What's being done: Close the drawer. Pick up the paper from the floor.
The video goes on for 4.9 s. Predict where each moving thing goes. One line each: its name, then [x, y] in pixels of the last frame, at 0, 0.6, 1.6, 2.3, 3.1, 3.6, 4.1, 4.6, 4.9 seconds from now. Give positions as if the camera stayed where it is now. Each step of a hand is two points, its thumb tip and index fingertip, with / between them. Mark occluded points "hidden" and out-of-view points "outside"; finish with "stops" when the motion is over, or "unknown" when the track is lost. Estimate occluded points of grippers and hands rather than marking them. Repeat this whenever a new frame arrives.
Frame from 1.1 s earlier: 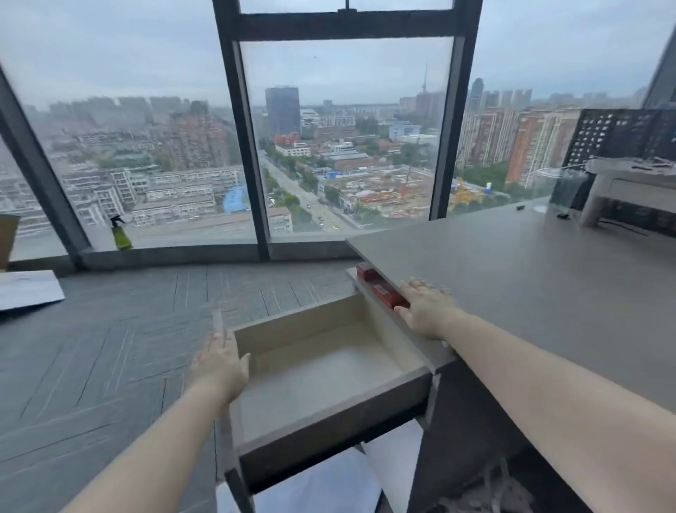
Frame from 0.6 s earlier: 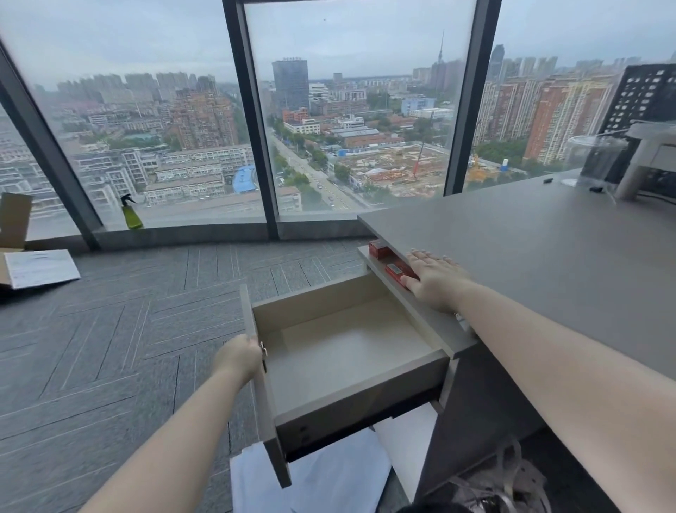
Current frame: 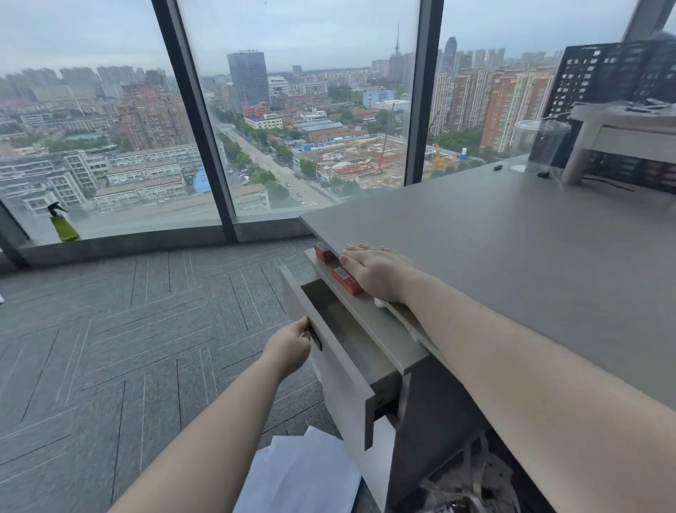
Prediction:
gray drawer with black lock: [334, 341] [348, 326] [351, 327] [339, 322] stops
stack of white paper sheets: [301, 476] [301, 476] [301, 476] [301, 476] [301, 476] [273, 501] [279, 492] [270, 476] [249, 402]
left hand: [303, 334]/[311, 314] [325, 328]/[331, 303] [329, 309]/[326, 317] [241, 373]/[237, 366] outside/[226, 509] outside [263, 503]/[250, 499] [247, 497]/[250, 489] [225, 431]/[225, 424]
right hand: [343, 256]/[340, 246] [341, 254]/[336, 245] [340, 255]/[335, 244] [265, 292]/[278, 306] [312, 478]/[330, 461] [317, 488]/[348, 485] [304, 491]/[321, 474] [288, 473]/[314, 458] [271, 412]/[284, 407]

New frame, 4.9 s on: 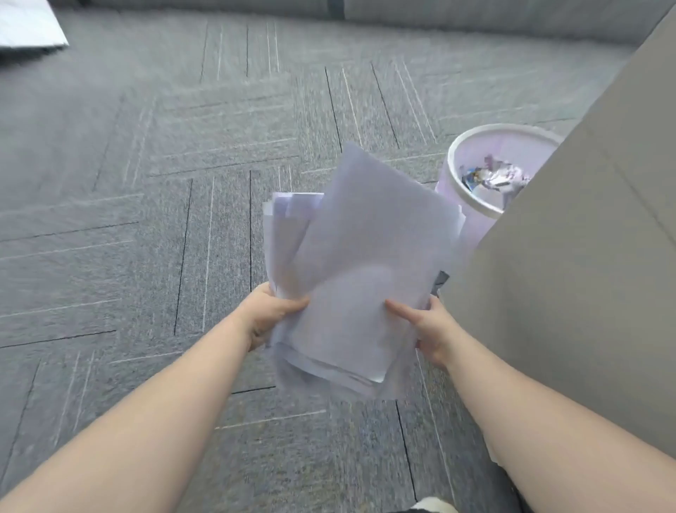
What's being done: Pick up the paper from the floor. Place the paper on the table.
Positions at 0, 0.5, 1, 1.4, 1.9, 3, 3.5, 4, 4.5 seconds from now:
left hand: [308, 306]/[310, 296] [148, 11]/outside unknown
right hand: [384, 302]/[399, 293] [431, 5]/outside unknown

